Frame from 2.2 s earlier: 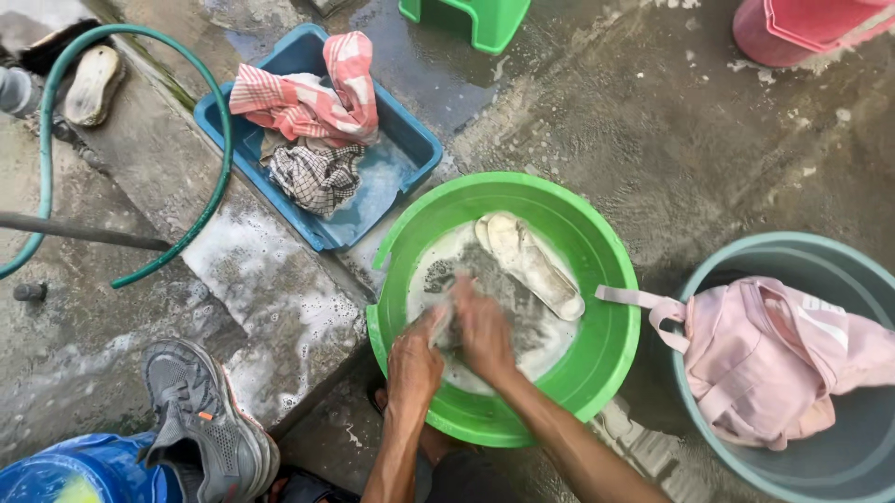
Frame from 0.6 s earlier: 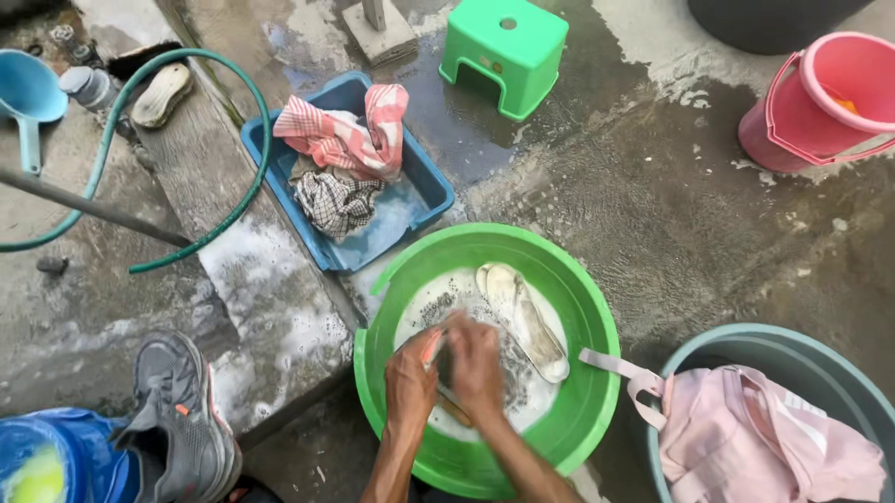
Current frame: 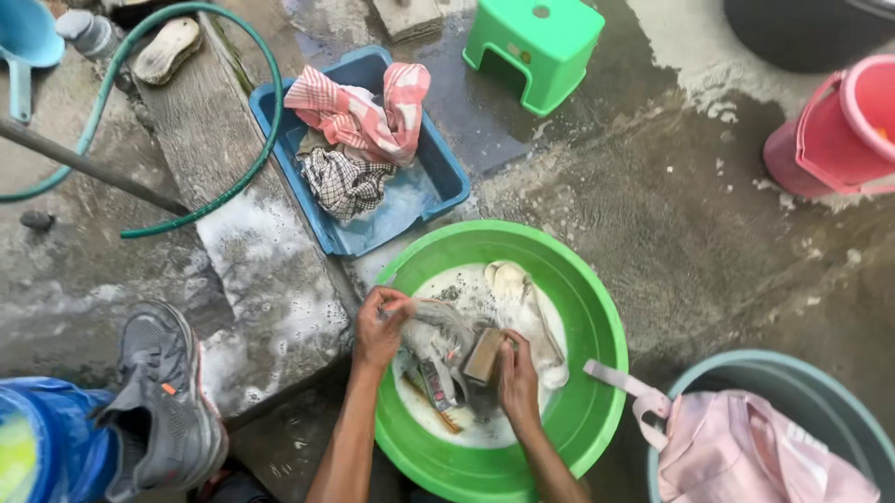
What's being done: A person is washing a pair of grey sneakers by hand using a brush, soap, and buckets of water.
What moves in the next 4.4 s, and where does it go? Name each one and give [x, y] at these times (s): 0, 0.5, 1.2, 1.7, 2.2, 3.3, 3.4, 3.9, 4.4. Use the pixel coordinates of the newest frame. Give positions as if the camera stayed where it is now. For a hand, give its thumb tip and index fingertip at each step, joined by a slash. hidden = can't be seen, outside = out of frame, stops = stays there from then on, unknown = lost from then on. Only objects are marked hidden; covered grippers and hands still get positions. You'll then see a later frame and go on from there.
grey sneaker with orange-trimmed sole: [439, 340] [435, 349] [452, 347] [443, 356] [446, 322] [435, 336] [445, 332] [437, 330] [448, 340]
wooden scrub brush: [482, 355] [487, 358] hidden hidden [476, 328] [457, 345] [455, 347] [456, 317] [477, 327]
left hand: [416, 304]/[409, 299] [423, 266]/[428, 289] [428, 276]/[450, 304] [438, 329]/[470, 348] [401, 269]/[436, 292] [441, 300]/[456, 332] [428, 272]/[448, 302] [408, 285]/[432, 315] [415, 325]/[413, 316]
right hand: [500, 343]/[494, 333] [476, 353]/[504, 319] [466, 343]/[492, 300] [466, 364]/[485, 328] [468, 350]/[486, 308] [449, 344]/[451, 308] [440, 359]/[445, 325] [452, 329]/[462, 294] [475, 319]/[476, 297]

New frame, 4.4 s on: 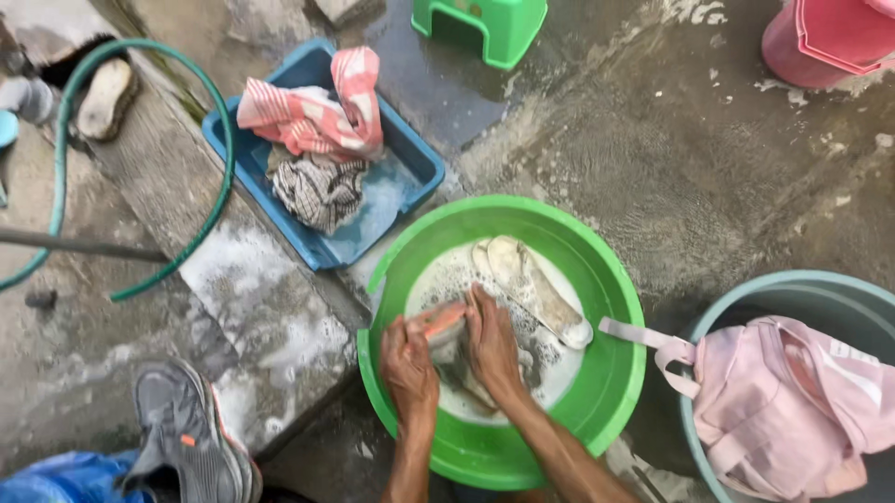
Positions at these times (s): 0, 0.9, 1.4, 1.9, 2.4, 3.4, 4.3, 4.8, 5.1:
grey sneaker with orange-trimmed sole: [445, 335] [434, 324] [429, 333] [429, 329] [412, 343] [432, 333] [435, 332] [450, 320] [444, 305]
wooden scrub brush: [471, 316] [457, 320] [449, 322] hidden hidden hidden hidden hidden hidden
left hand: [407, 328]/[406, 317] [435, 332]/[429, 300] [411, 344]/[421, 299] [407, 346]/[399, 308] [395, 379]/[395, 325] [395, 372]/[396, 329] [396, 389]/[406, 337] [426, 328]/[427, 289] [429, 312]/[438, 282]
right hand: [465, 310]/[466, 284] [471, 332]/[468, 303] [456, 325]/[450, 302] [479, 323]/[468, 330] [423, 334]/[419, 311] [495, 330]/[505, 306] [422, 310]/[411, 361] [493, 307]/[496, 277] [451, 291]/[450, 252]

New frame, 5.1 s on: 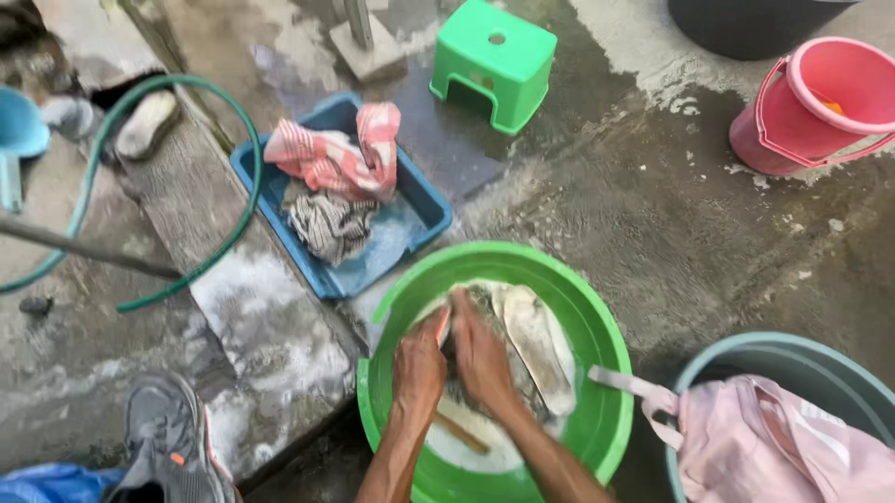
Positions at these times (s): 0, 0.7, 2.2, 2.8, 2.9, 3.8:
grey sneaker with orange-trimmed sole: [447, 333] [455, 343] [447, 371] [467, 348] [451, 353] [443, 350]
wooden scrub brush: hidden [509, 346] [498, 349] [495, 347] [483, 359] [451, 379]
left hand: [433, 338]/[444, 310] [413, 352]/[430, 311] [451, 370]/[448, 338] [468, 363]/[448, 298] [476, 385]/[453, 312] [416, 406]/[437, 364]
right hand: [460, 318]/[460, 282] [500, 359]/[496, 321] [503, 356]/[503, 327] [506, 359]/[504, 324] [489, 375]/[487, 340] [452, 399]/[444, 364]

